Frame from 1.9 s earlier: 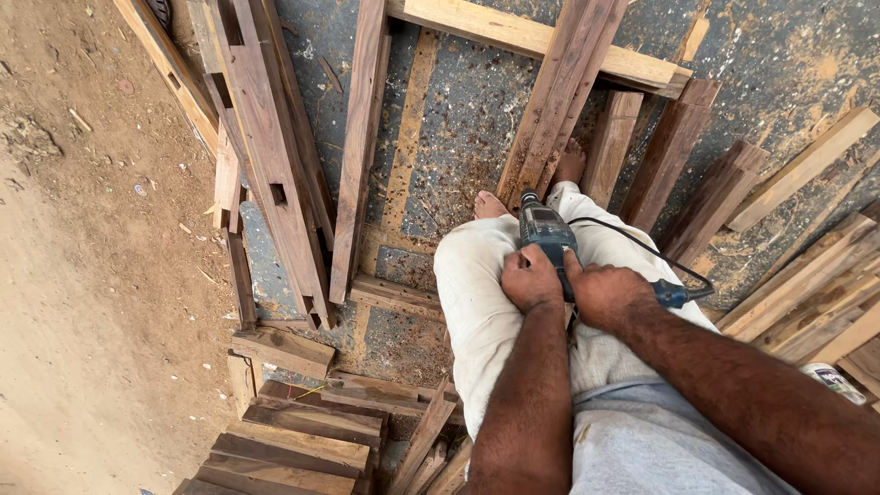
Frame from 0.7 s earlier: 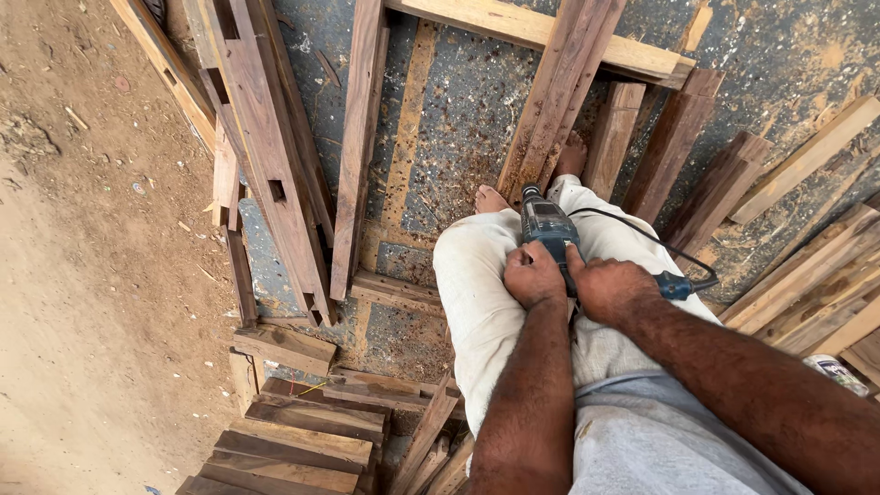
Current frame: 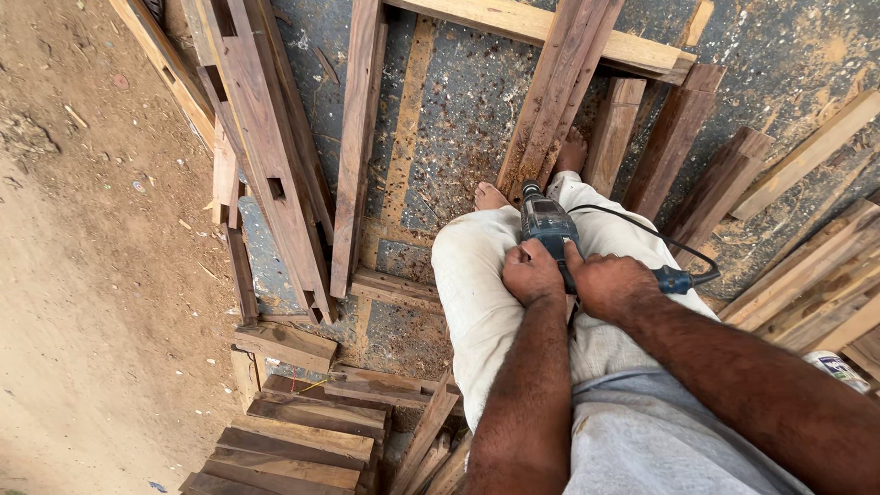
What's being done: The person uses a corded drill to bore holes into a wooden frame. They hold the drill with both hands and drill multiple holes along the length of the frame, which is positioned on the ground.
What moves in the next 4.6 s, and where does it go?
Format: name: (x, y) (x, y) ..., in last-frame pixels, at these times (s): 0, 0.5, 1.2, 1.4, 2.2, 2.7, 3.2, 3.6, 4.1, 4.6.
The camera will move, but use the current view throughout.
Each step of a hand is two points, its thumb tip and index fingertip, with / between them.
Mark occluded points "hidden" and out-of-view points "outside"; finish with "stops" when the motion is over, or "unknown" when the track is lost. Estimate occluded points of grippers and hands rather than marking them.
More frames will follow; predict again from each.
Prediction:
blue corded power drill: (547, 227) (542, 226) (541, 218) (540, 220) (542, 228) (513, 137) (537, 227) (556, 236) (759, 188) outside
left hand: (528, 243)/(537, 249) (523, 240)/(534, 244) (523, 235)/(523, 237) (522, 236)/(523, 239) (522, 243)/(525, 248) (527, 254)/(527, 258) (539, 237)/(543, 239) (559, 246)/(547, 233) (410, 287)/(409, 281) (462, 298)/(463, 287)
right hand: (589, 290)/(571, 246) (583, 278)/(566, 240) (580, 279)/(566, 240) (580, 279)/(563, 241) (579, 284)/(562, 248) (572, 286)/(555, 252) (580, 281)/(566, 242) (622, 305)/(598, 250) (776, 277)/(817, 219) (871, 269)/outside

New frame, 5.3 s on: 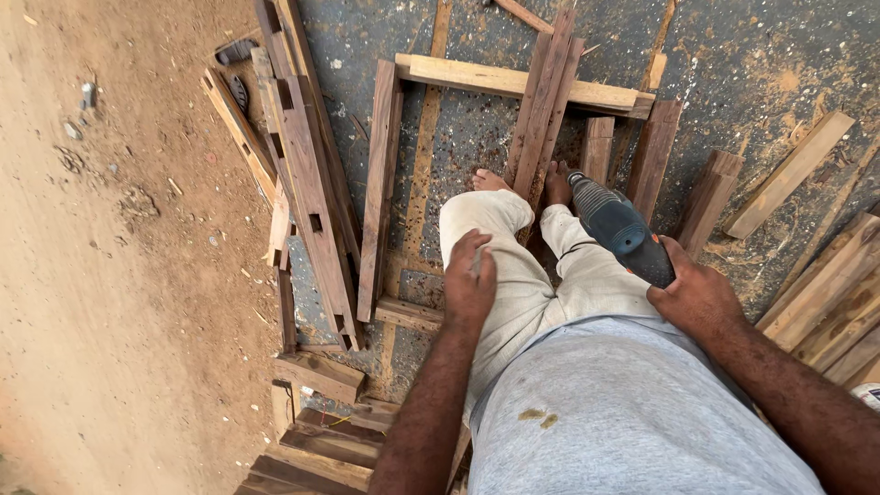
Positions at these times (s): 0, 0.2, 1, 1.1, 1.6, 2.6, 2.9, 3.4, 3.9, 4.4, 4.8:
blue corded power drill: (616, 224) (597, 221) (562, 199) (562, 199) (557, 191) (541, 193) (557, 185) (527, 204) stops
left hand: (489, 252)/(491, 238) (584, 216)/(561, 220) (566, 192)/(549, 201) (566, 191)/(548, 201) (561, 187)/(541, 195) (538, 196)/(534, 200) (534, 213)/(535, 210) (539, 209)/(521, 200) (526, 215)/(512, 207) (518, 208)/(512, 205) (514, 212)/(514, 208)
right hand: (655, 294)/(665, 238) (638, 278)/(643, 226) (603, 258)/(610, 215) (602, 258)/(610, 215) (597, 253)/(605, 208) (574, 248)/(584, 204) (584, 233)/(602, 187) (562, 254)/(565, 212) (558, 259)/(554, 219) (551, 257)/(550, 218) (553, 254)/(546, 216)

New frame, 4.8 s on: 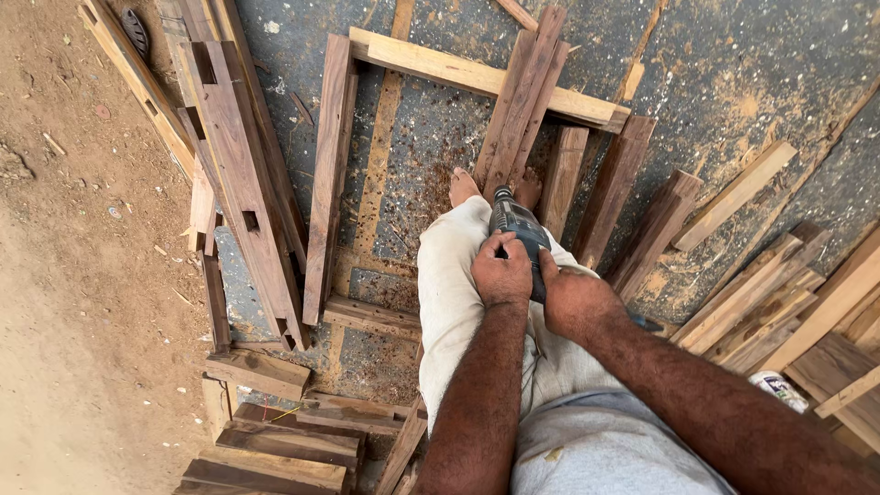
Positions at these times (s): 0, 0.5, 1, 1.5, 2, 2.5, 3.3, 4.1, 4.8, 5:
left hand: (510, 242)/(510, 234) (507, 242)/(507, 233) (502, 243)/(506, 233) (501, 250)/(507, 238) (498, 244)/(503, 233) (501, 245)/(501, 233) (492, 242)/(495, 233) (494, 239)/(492, 234) stops
right hand: (557, 300)/(550, 249) (557, 301)/(547, 250) (560, 300)/(547, 248) (558, 295)/(543, 251) (558, 295)/(542, 246) (555, 295)/(540, 250) (551, 289)/(533, 245) (551, 287)/(533, 245) (545, 285)/(527, 244) (543, 285)/(527, 244)

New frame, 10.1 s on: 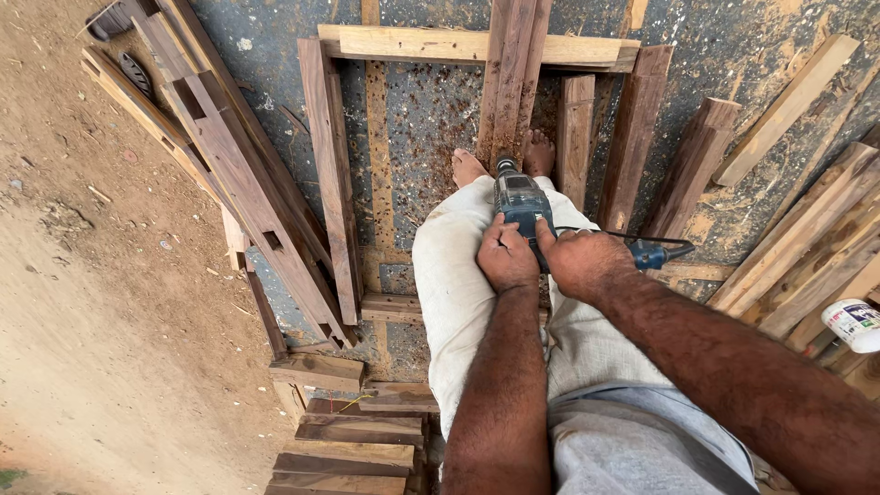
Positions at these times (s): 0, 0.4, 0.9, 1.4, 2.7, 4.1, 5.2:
blue corded power drill: (523, 203) (523, 208) (520, 210) (528, 276) (502, 251) (499, 251) (507, 244)
left hand: (508, 231)/(506, 216) (507, 236)/(507, 220) (506, 239)/(504, 220) (490, 263)/(494, 248) (487, 264)/(488, 250) (491, 269)/(492, 252) (493, 268)/(495, 256)
right hand: (566, 261)/(544, 223) (564, 266)/(544, 227) (570, 274)/(546, 230) (552, 307)/(537, 272) (543, 319)/(525, 266) (547, 322)/(522, 269) (552, 297)/(527, 259)

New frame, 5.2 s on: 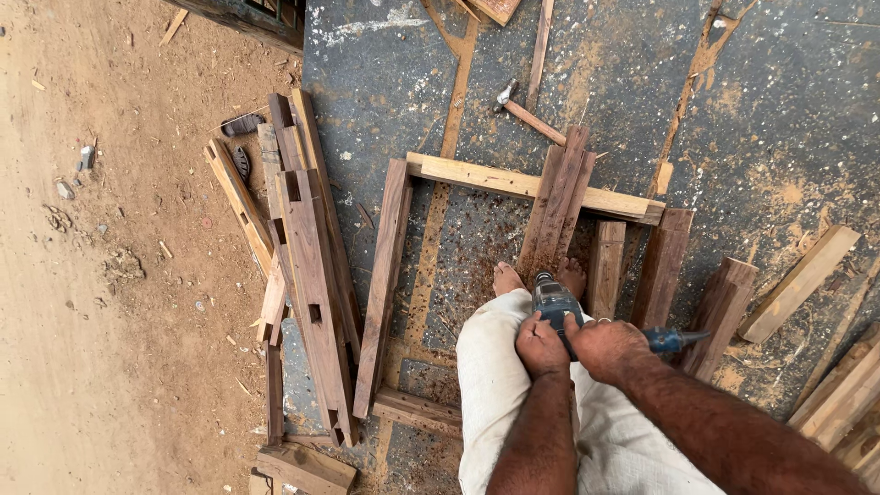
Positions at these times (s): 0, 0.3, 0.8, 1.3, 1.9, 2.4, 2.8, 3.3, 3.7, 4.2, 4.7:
blue corded power drill: (557, 307) (573, 239) (574, 288) (610, 302) (708, 286) (718, 277) (711, 259) (630, 270) (639, 336) (689, 368) (747, 402)
left hand: (539, 325)/(539, 315) (552, 303)/(546, 302) (580, 291)/(580, 295) (614, 319)/(609, 299) (741, 357)/(655, 285) (408, 287)/(408, 276) (383, 295)/(382, 286) (464, 248)/(467, 230) (531, 209)/(529, 196) (766, 168)/(773, 126) (471, 235)/(474, 214)
right hand: (596, 355)/(575, 321) (613, 371)/(601, 329) (616, 339)/(608, 294) (672, 385)/(653, 321) (740, 260)/(690, 278) (760, 248)/(713, 257) (764, 228)/(710, 235) (651, 247)/(631, 251) (648, 314)/(622, 307) (709, 358)/(699, 339) (767, 404)/(699, 379)

